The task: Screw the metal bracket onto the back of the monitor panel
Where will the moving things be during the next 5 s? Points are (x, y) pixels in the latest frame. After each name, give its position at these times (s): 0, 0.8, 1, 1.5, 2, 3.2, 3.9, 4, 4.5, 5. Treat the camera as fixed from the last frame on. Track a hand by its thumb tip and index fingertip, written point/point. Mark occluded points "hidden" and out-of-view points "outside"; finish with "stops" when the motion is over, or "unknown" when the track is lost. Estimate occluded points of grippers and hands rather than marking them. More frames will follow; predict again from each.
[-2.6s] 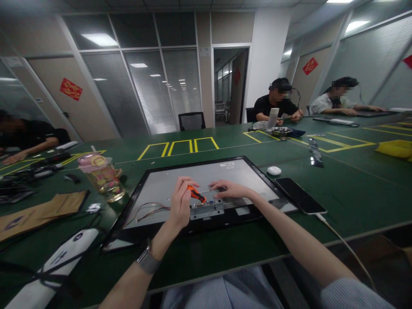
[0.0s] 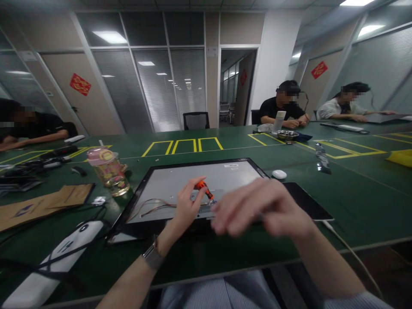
left hand: (203, 189)/(205, 180) (199, 183)/(203, 176) (197, 182)/(202, 172) (200, 186)/(206, 175) (202, 186)/(206, 176) (198, 183)/(204, 175) (199, 184)/(202, 175) (200, 184)/(202, 177) stops

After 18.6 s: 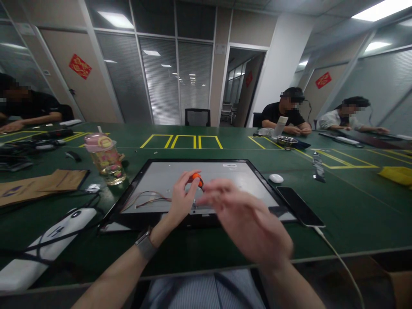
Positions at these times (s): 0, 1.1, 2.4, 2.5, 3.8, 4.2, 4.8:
right hand: (242, 191)/(221, 188) (214, 189)/(208, 185) stops

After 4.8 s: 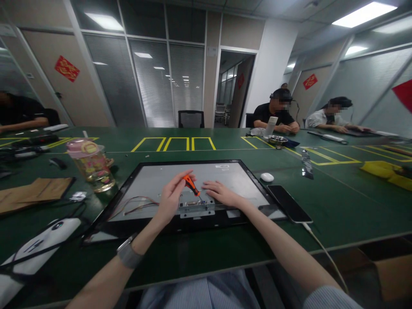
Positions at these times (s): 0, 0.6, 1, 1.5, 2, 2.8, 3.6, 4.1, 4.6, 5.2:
orange and black screwdriver: (193, 187) (194, 187) (194, 187) (193, 188) (194, 187) (193, 189) (193, 190) (194, 188) (194, 190) (181, 187)
left hand: (186, 180)/(192, 172) (189, 182)/(192, 171) (188, 183)/(193, 173) (189, 182)/(194, 175) (188, 183)/(193, 172) (188, 182)/(192, 173) (193, 185)/(192, 178) (191, 184)/(192, 174) (192, 185)/(194, 176) (184, 180)/(181, 170)

